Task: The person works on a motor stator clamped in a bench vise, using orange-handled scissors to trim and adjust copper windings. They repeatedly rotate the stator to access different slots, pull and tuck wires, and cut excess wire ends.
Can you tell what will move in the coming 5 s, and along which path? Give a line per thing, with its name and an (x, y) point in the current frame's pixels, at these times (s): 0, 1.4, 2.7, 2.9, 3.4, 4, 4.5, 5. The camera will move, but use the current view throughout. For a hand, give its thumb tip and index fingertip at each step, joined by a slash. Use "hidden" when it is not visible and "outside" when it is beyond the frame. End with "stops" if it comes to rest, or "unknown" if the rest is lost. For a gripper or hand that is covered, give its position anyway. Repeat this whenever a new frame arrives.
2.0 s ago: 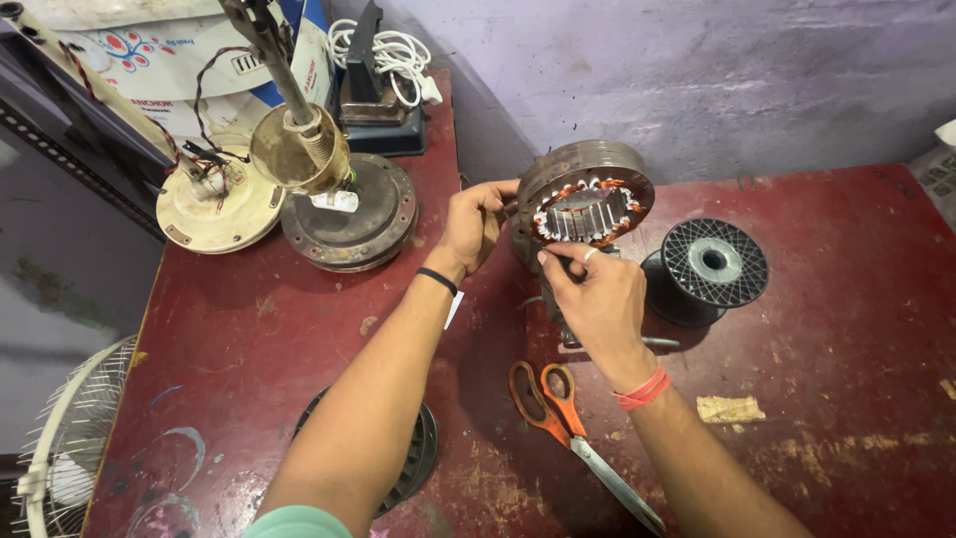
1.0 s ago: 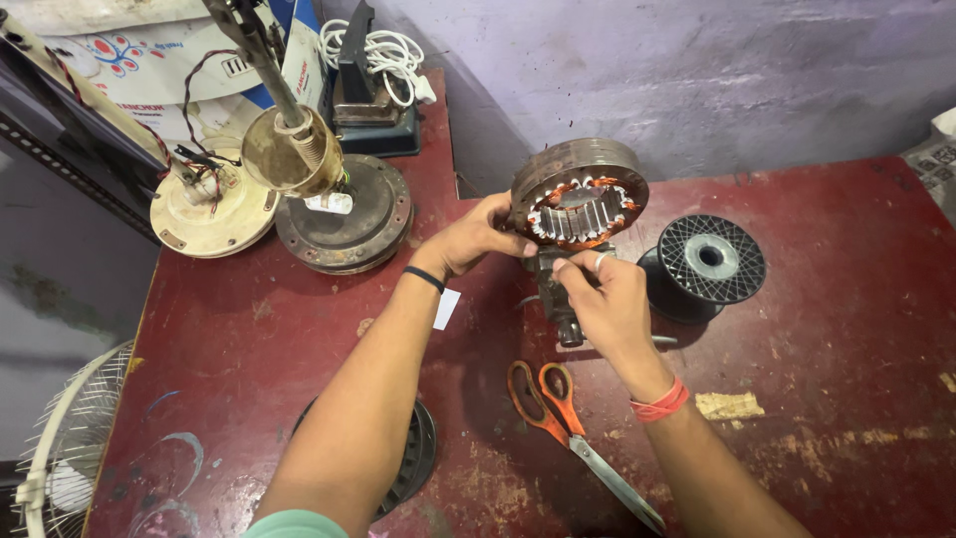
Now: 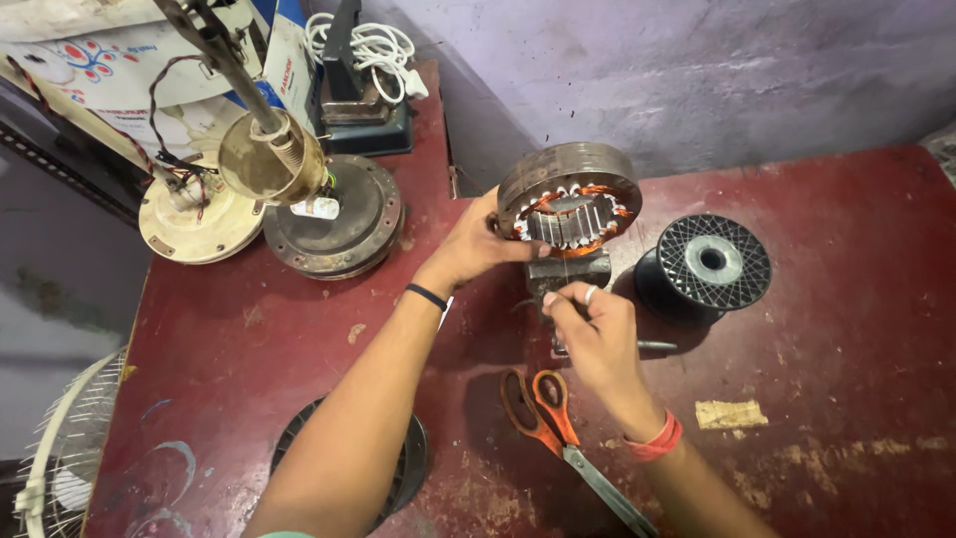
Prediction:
left hand: (546, 254)/(546, 192) (541, 257)/(538, 190) (543, 259)/(544, 188) (544, 261)/(545, 186) (542, 258)/(543, 180) (539, 250)/(543, 189) (550, 251)/(537, 182) (551, 241)/(523, 196)
right hand: (551, 297)/(546, 311) (543, 279)/(542, 287) (531, 308)/(530, 322) (534, 316)/(532, 320) (578, 249)/(627, 139) (562, 252)/(566, 204) (576, 256)/(567, 202) (560, 202)/(535, 191)

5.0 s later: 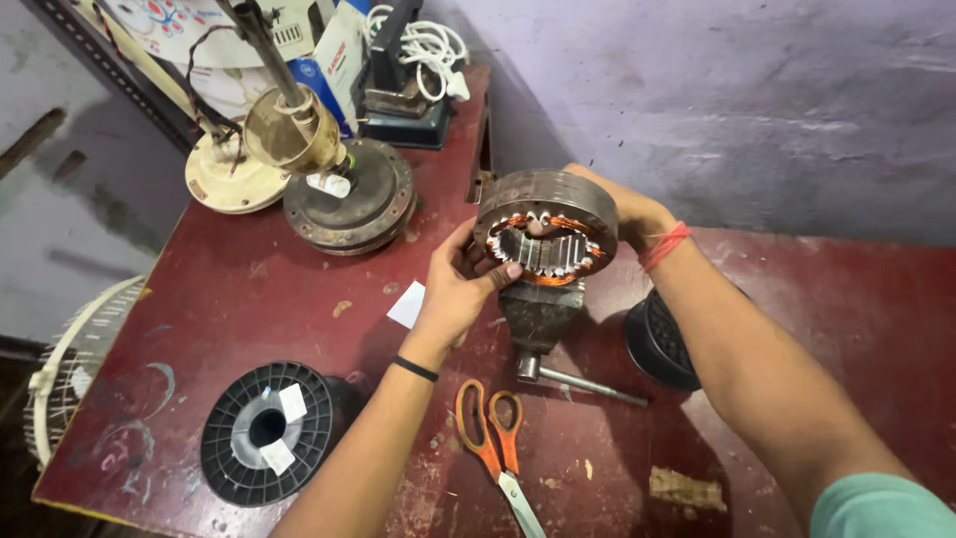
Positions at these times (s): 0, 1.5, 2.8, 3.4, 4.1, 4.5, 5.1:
left hand: (518, 270)/(503, 219) (517, 263)/(506, 221) (521, 261)/(501, 221) (525, 270)/(497, 217) (529, 276)/(507, 212) (527, 278)/(503, 209) (533, 293)/(495, 221)
right hand: (542, 233)/(524, 217) (547, 211)/(526, 199) (545, 215)/(534, 221) (550, 219)/(529, 214) (532, 239)/(500, 204) (548, 192)/(529, 188) outside

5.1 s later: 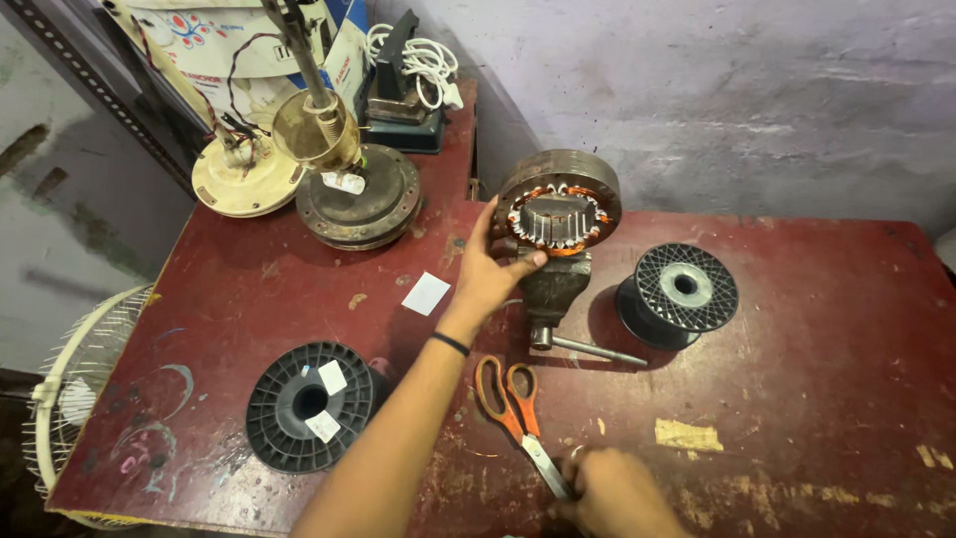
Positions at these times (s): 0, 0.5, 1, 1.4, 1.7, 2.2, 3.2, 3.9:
orange-handled scissors: (529, 439) (601, 500) (884, 192) (625, 135) (609, 159) (611, 160) (611, 156) (617, 153)
left hand: (543, 258)/(502, 200) (515, 262)/(480, 218) (537, 238)/(508, 196) (537, 239)/(515, 204) (537, 240)/(516, 204) (541, 236)/(514, 199) (539, 244)/(528, 200) (535, 246)/(525, 196)
right hand: (558, 514)/(570, 488) (702, 533)/(701, 509) (837, 193)/(844, 203) (577, 155)/(572, 148) (570, 174)/(562, 171) (572, 177)/(564, 174) (566, 177)/(562, 173) (575, 164)/(564, 167)

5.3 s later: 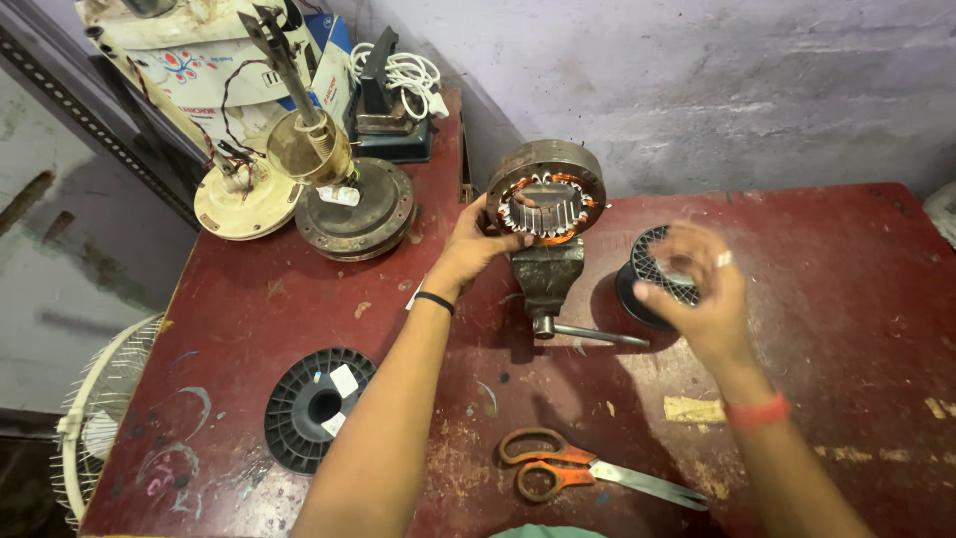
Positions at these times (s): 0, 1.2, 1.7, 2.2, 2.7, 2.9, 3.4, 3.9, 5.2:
thin copper wire strand: hidden hidden hidden hidden (555, 272) (539, 287) (548, 310) (547, 243) (535, 208)
left hand: (531, 242)/(523, 201) (525, 239)/(516, 192) (524, 234)/(515, 186) (524, 239)/(518, 187) (503, 246)/(481, 203) (522, 281)/(538, 247) (539, 291)/(547, 267) (529, 259)/(521, 252) (481, 202)/(515, 197)
right hand: (641, 289)/(674, 230) (533, 235)/(537, 197) (536, 235)/(543, 201) (539, 233)/(543, 195) (564, 279)/(582, 275) (537, 309)/(551, 304) (554, 356)/(551, 357) (560, 226)/(565, 230) (534, 215)/(540, 217)

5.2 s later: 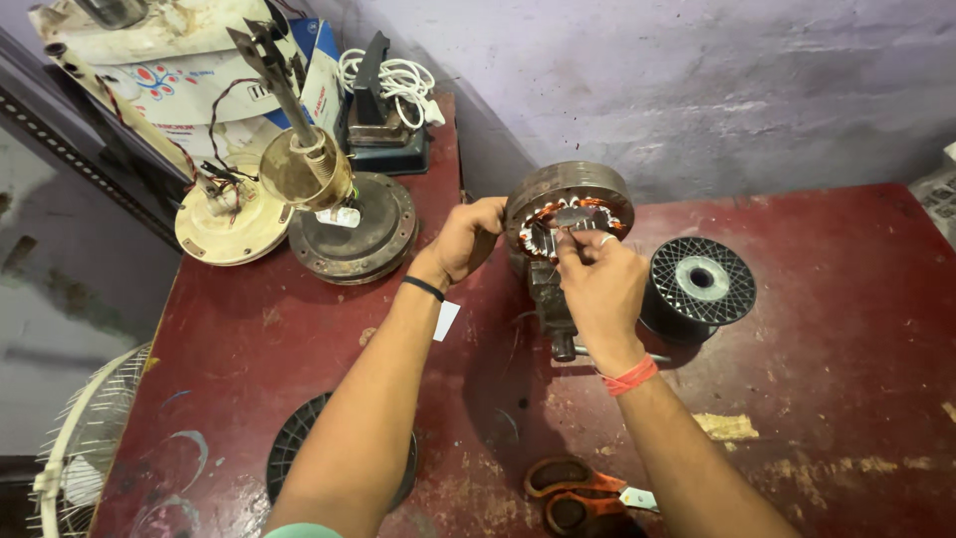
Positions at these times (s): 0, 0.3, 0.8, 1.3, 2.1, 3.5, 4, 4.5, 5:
thin copper wire strand: (556, 226) (559, 242) (554, 249) (556, 260) (560, 263) (556, 264) (562, 258) (565, 258) (564, 265)
left hand: (500, 223)/(535, 216) (525, 261)/(545, 222) (535, 262)/(544, 223) (538, 270)/(548, 211) (537, 267)/(545, 212) (529, 259)/(532, 197) (537, 261)/(531, 201) (540, 260)/(536, 198) (540, 263)/(545, 199)
right hand: (562, 237)/(567, 238) (559, 246)/(569, 242) (556, 254)/(562, 244) (554, 265)/(561, 258) (560, 276)/(564, 269) (645, 135)/(633, 130) (589, 167)/(557, 177) (589, 184)/(543, 183) (554, 198)/(533, 202)

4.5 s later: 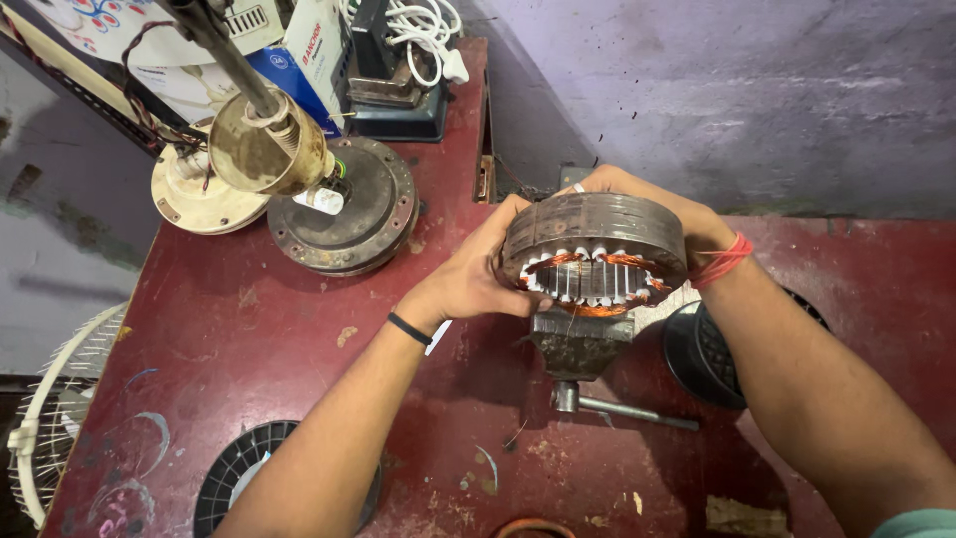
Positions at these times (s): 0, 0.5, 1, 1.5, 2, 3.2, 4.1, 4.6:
thin copper wire strand: (572, 320) (572, 322) (573, 319) (573, 318) (569, 323) hidden (549, 391) (532, 407)
left hand: (542, 310)/(550, 224) (540, 316)/(561, 229) (542, 315)/(561, 227) (539, 315)/(560, 231) (542, 313)/(566, 230) (540, 316)/(555, 258) outside/(401, 455) (520, 407)/(561, 381)
right hand: (623, 228)/(561, 206) (572, 231)/(545, 230) (610, 241)/(553, 232) (611, 249)/(565, 237) (579, 204)/(549, 202) (570, 348)/(587, 280) (550, 419)/(542, 421) (519, 433)/(517, 437)

